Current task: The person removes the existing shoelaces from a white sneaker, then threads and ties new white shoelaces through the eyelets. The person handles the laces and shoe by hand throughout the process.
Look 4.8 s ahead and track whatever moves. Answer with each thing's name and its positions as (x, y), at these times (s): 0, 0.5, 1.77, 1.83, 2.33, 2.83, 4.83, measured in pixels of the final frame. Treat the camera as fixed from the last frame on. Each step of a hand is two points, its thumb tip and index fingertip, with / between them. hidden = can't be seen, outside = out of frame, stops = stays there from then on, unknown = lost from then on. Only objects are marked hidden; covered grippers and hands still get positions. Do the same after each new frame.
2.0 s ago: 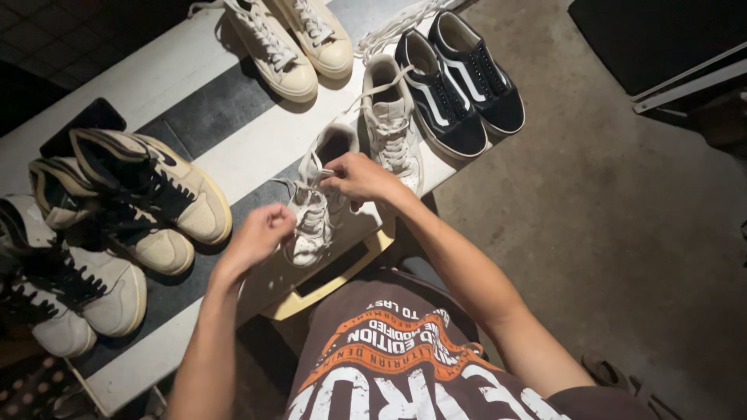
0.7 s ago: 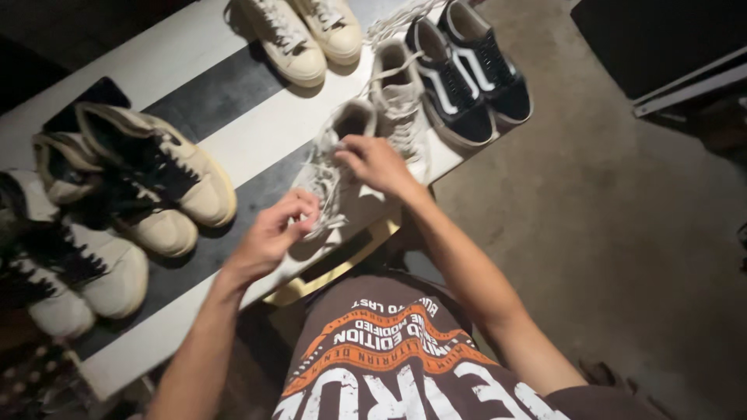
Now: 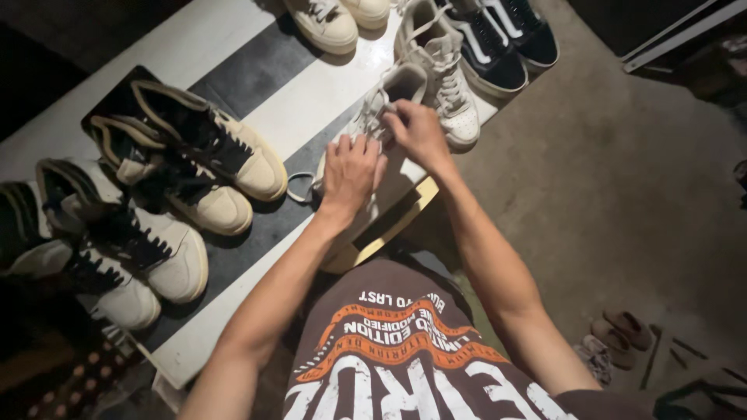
white shoelace: (364, 126) (367, 136) (293, 98) (296, 99) (362, 99) (366, 90) (386, 76)
left hand: (385, 163)/(375, 152) (392, 170)/(363, 166) (360, 133)/(344, 111) (370, 163)/(355, 134) (357, 18)/(354, 24) outside (382, 14)/(396, 8)

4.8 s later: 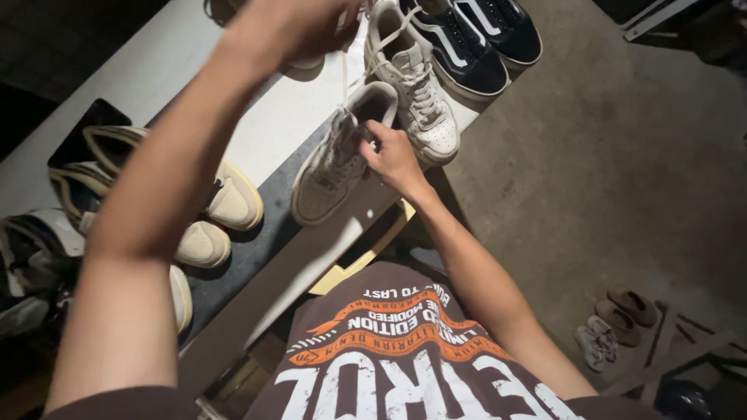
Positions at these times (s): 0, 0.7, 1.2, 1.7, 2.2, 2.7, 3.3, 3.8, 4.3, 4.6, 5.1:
white shoelace: (344, 93) (345, 125) (347, 129) (347, 129) (341, 132) (339, 135) (340, 152) (338, 138) (335, 166) (341, 143) (342, 168)
left hand: (335, 31)/(349, 23) (321, 177)/(332, 152) (328, 162)/(339, 149) (344, 173)/(339, 161) (314, 167)/(321, 162) (334, 178)/(341, 170) (344, 199)/(342, 196) (353, 175)/(346, 175) (330, 207)/(306, 207) (352, 184)/(349, 179) (358, 219)/(337, 212)
right hand: (362, 138)/(360, 135) (346, 137)/(356, 129) (355, 131)/(362, 131) (352, 133)/(360, 129) (357, 151)/(355, 131) (354, 153)/(358, 135) (356, 157)/(359, 141) (358, 157)/(362, 140) (362, 155)/(364, 138) stops

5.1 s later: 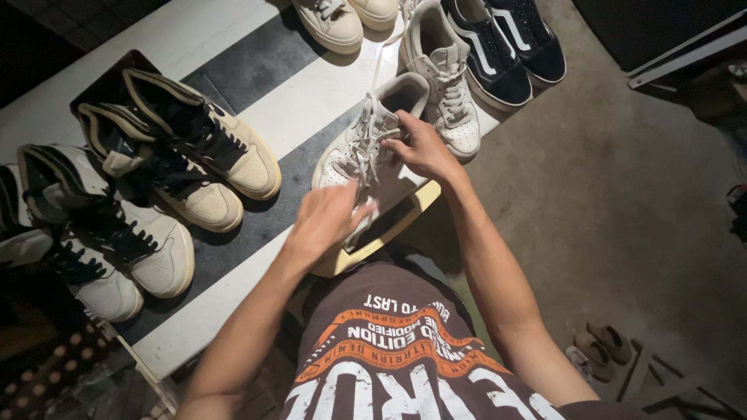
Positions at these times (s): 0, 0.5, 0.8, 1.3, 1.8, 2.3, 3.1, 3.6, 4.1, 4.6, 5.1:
white sneaker: (368, 138) (370, 134) (371, 133) (367, 138) (372, 137) (375, 137) (378, 138) (376, 134) (378, 132) (376, 135) (379, 127)
white shoelace: (363, 154) (364, 136) (363, 137) (360, 169) (369, 148) (370, 156) (366, 157) (359, 145) (363, 147) (279, 133) (316, 130)
left hand: (374, 206)/(353, 197) (373, 166)/(365, 169) (372, 162)/(362, 167) (349, 223)/(341, 223) (344, 151)/(357, 142) (350, 171)/(355, 159) (350, 146)/(332, 139) (206, 103)/(212, 114) (357, 138)/(354, 129) (143, 81)/(143, 77) (368, 167)/(352, 140)
right hand: (385, 143)/(387, 127) (386, 140)/(388, 125) (385, 141)/(389, 127) (383, 143)/(391, 130) (385, 143)/(394, 129) (383, 145)/(395, 132) (388, 144)/(397, 129) (393, 135)/(403, 121) stops

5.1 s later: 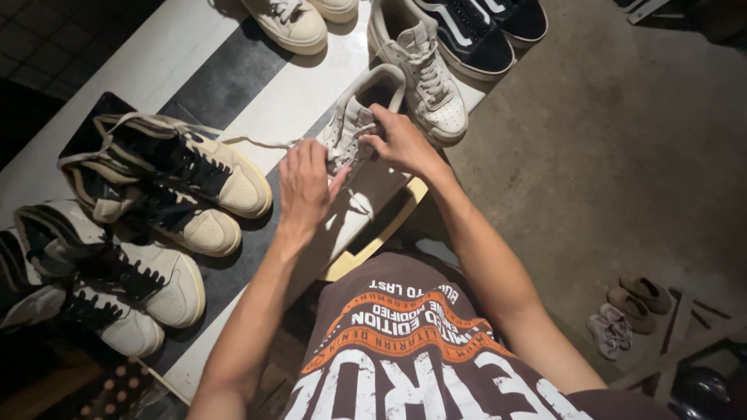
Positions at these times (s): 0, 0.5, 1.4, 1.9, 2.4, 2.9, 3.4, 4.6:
white shoelace: (286, 145) (278, 150) (351, 123) (391, 108) (402, 100) (398, 100) (357, 95) (349, 112)
left hand: (347, 173)/(326, 148) (332, 164)/(324, 157) (291, 146)/(283, 126) (321, 175)/(330, 158) (326, 177)/(329, 161) (334, 164)/(330, 162) (337, 172)/(328, 160) (331, 176)/(338, 172)

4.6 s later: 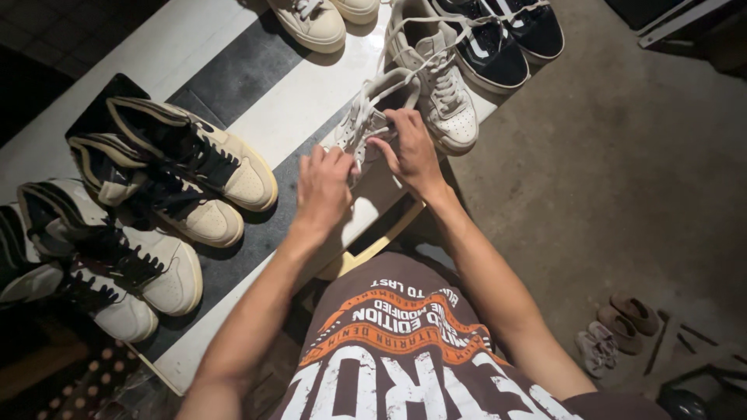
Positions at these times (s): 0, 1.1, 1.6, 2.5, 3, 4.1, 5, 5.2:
white shoelace: (368, 111) (373, 101) (371, 110) (348, 136) (353, 143) (356, 136) (344, 153) (351, 139)
left hand: (344, 173)/(351, 169) (369, 163)/(361, 161) (346, 155)/(347, 149) (349, 166)/(332, 157) (350, 180)/(347, 180) (363, 162)/(358, 164) (347, 146)/(332, 136) (340, 144)/(334, 134)
right hand: (373, 140)/(386, 112) (375, 137)/(388, 111) (371, 138)/(391, 120) (375, 134)/(393, 120) (377, 131)/(396, 118) (374, 140)/(393, 127) stops

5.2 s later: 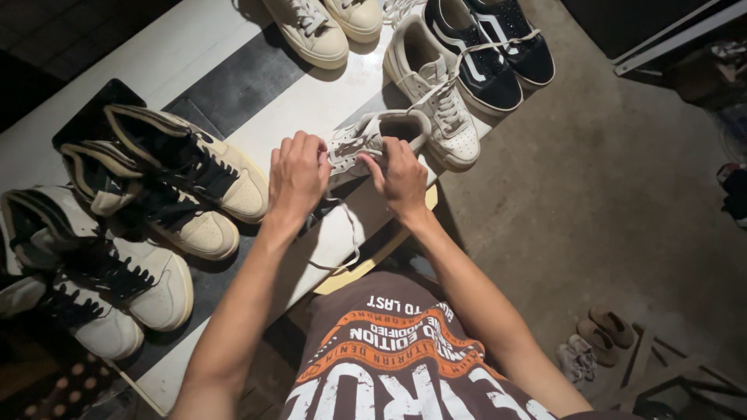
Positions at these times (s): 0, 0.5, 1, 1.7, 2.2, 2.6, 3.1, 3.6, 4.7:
white sneaker: (354, 147) (353, 150) (367, 174) (359, 147) (350, 151) (350, 149) (347, 152) stops
white shoelace: (341, 154) (358, 143) (342, 224) (341, 209) (333, 171) (329, 151) (322, 160) stops
left hand: (330, 158)/(324, 148) (344, 151)/(352, 141) (404, 162)/(439, 122) (333, 149)/(322, 145) (327, 158)/(317, 152) (334, 149)/(317, 138) (306, 133)/(297, 135) (280, 120)/(281, 122) (280, 146)/(285, 126)
right hand: (362, 156)/(379, 144) (364, 160)/(380, 145) (372, 199)/(372, 151) (515, 211)/(527, 208) (359, 140)/(377, 126) (359, 138)/(377, 141) stops

